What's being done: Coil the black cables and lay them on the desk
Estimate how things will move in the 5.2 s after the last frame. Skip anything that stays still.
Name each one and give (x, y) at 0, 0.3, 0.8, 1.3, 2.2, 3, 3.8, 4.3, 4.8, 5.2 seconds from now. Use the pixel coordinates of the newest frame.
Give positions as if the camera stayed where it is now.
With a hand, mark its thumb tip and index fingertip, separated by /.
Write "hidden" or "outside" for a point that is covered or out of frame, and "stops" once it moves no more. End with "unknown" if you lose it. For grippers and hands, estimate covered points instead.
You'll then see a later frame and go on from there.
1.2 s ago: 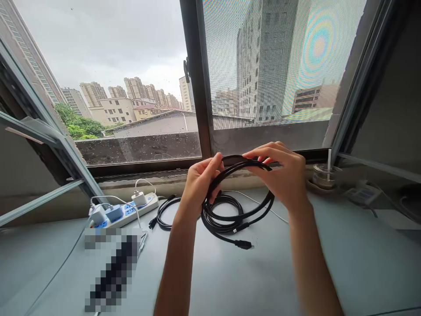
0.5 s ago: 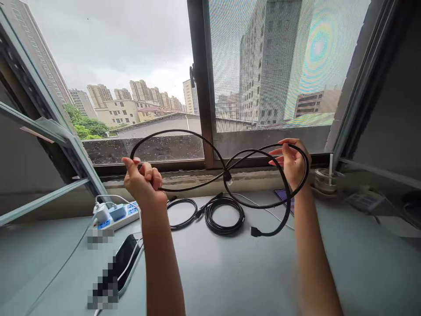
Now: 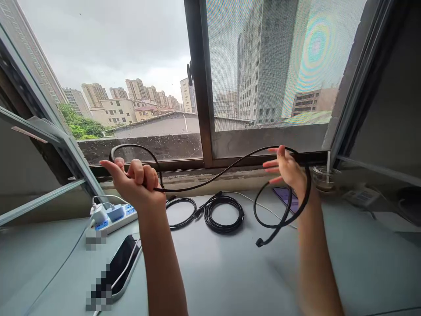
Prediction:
black cable: (217, 177) (225, 179) (248, 193) (219, 182) (205, 170) (223, 166) (220, 164) (214, 162) (239, 189) (241, 191)
left hand: (103, 163)/(130, 168) (145, 143)/(160, 161) (269, 184)/(254, 195) (206, 145)/(208, 162) (226, 155)/(230, 163) (166, 153)/(167, 149) (154, 139)/(174, 183) (109, 143)/(148, 190) (209, 150)/(215, 193) (231, 157)/(225, 196)
right hand: (279, 144)/(266, 152) (280, 141)/(260, 154) (248, 159)/(245, 138) (272, 153)/(271, 157) (217, 191)/(229, 188) (328, 138)/(334, 133) (247, 152)/(242, 168) (247, 156)/(238, 151) (260, 146)/(256, 133) (235, 178)/(225, 157)

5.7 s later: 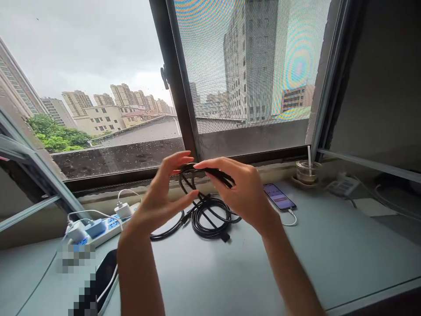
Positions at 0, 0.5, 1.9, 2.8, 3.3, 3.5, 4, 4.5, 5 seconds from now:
black cable: (207, 193) (205, 172) (216, 166) (192, 166) (193, 172) (195, 174) (198, 181) (206, 187) (196, 191)
left hand: (200, 193)/(190, 154) (186, 161)/(181, 188) (220, 173)/(223, 178) (175, 159)/(183, 174) (162, 159)/(160, 189) (167, 162)/(166, 180) (176, 158)/(171, 188) (188, 161)/(199, 167) (193, 168)/(197, 176)
right hand: (212, 175)/(196, 170) (221, 161)/(218, 151) (234, 175)/(244, 167) (215, 156)/(223, 136) (221, 154)/(216, 146) (222, 152)/(219, 142) (217, 156)/(211, 146) (223, 155)/(221, 141) (209, 165)/(212, 171)

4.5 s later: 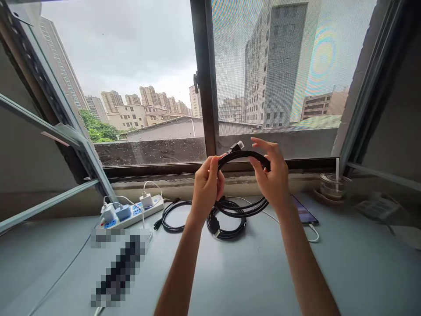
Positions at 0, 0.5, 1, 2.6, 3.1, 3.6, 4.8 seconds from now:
black cable: (241, 183) (229, 186) (225, 187) (226, 217) stops
black cable: (177, 216) (177, 216) (177, 216) (177, 216) (177, 216) (167, 215) (185, 182)
left hand: (219, 158)/(227, 165) (223, 165)/(224, 173) (210, 158)/(205, 177) (215, 209)/(212, 209) (198, 209)/(193, 209) (199, 207)/(195, 215) (182, 169)/(182, 173)
right hand: (252, 156)/(250, 142) (238, 163)/(238, 170) (221, 182)/(221, 150) (231, 203)/(231, 200) (234, 192)/(235, 191) (233, 196)/(235, 198) (249, 173)/(243, 183)

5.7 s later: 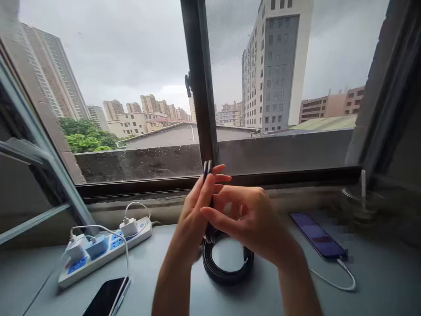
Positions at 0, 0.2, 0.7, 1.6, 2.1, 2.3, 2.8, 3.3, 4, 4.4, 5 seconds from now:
black cable: (209, 197) (217, 190) (252, 194) (221, 217) (216, 241) (221, 263) (214, 262) (234, 259) (233, 229) (232, 279) hidden
left hand: (214, 176)/(225, 169) (219, 176)/(228, 166) (245, 187)/(247, 164) (169, 172)/(190, 175) (114, 189)/(145, 193) (67, 215)/(103, 211) (91, 208)/(92, 230) (184, 200)/(193, 226) (202, 186)/(212, 203) (188, 183)/(215, 195) (95, 199)/(127, 220)
right hand: (201, 214)/(221, 223) (208, 207)/(220, 213) (239, 229)/(238, 206) (254, 181)/(271, 189) (362, 169)/(341, 166) outside/(417, 156) (345, 171)/(324, 159) (260, 201)/(252, 152) (221, 224)/(224, 172) (240, 202)/(230, 180) (311, 196)/(319, 220)

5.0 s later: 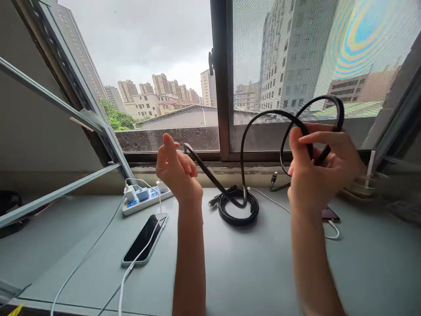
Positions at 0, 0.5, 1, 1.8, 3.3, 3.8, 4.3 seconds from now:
black cable: (263, 149) (257, 160) (261, 171) (259, 152) (272, 149) (259, 150) (252, 139)
left hand: (169, 134)/(184, 150) (244, 158)/(242, 137) (239, 156)/(231, 124) (231, 135)/(223, 165) unknown
right hand: (294, 132)/(297, 144) (274, 137)/(277, 129) (265, 149)/(269, 126) (281, 136)/(295, 114) (275, 137)/(269, 126) (244, 160)/(241, 152) (296, 127)/(291, 118)

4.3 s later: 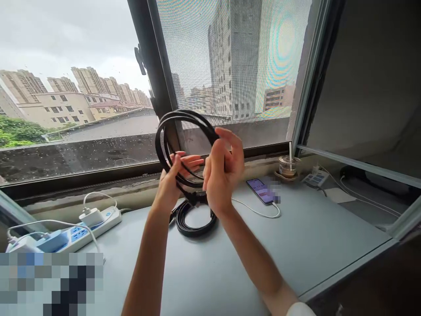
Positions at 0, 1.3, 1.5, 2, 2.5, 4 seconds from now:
black cable: (188, 154) (190, 165) (190, 165) (197, 165) (186, 166) (188, 175)
left hand: (179, 154)/(183, 155) (159, 152)/(141, 187) (162, 152)/(147, 184) (166, 146)/(169, 139) (171, 155)/(169, 145) (156, 155)/(159, 177)
right hand: (217, 141)/(214, 133) (205, 142)/(193, 135) (208, 142)/(195, 136) (210, 139)/(200, 134) (201, 142)/(205, 130) (192, 159)/(194, 155)

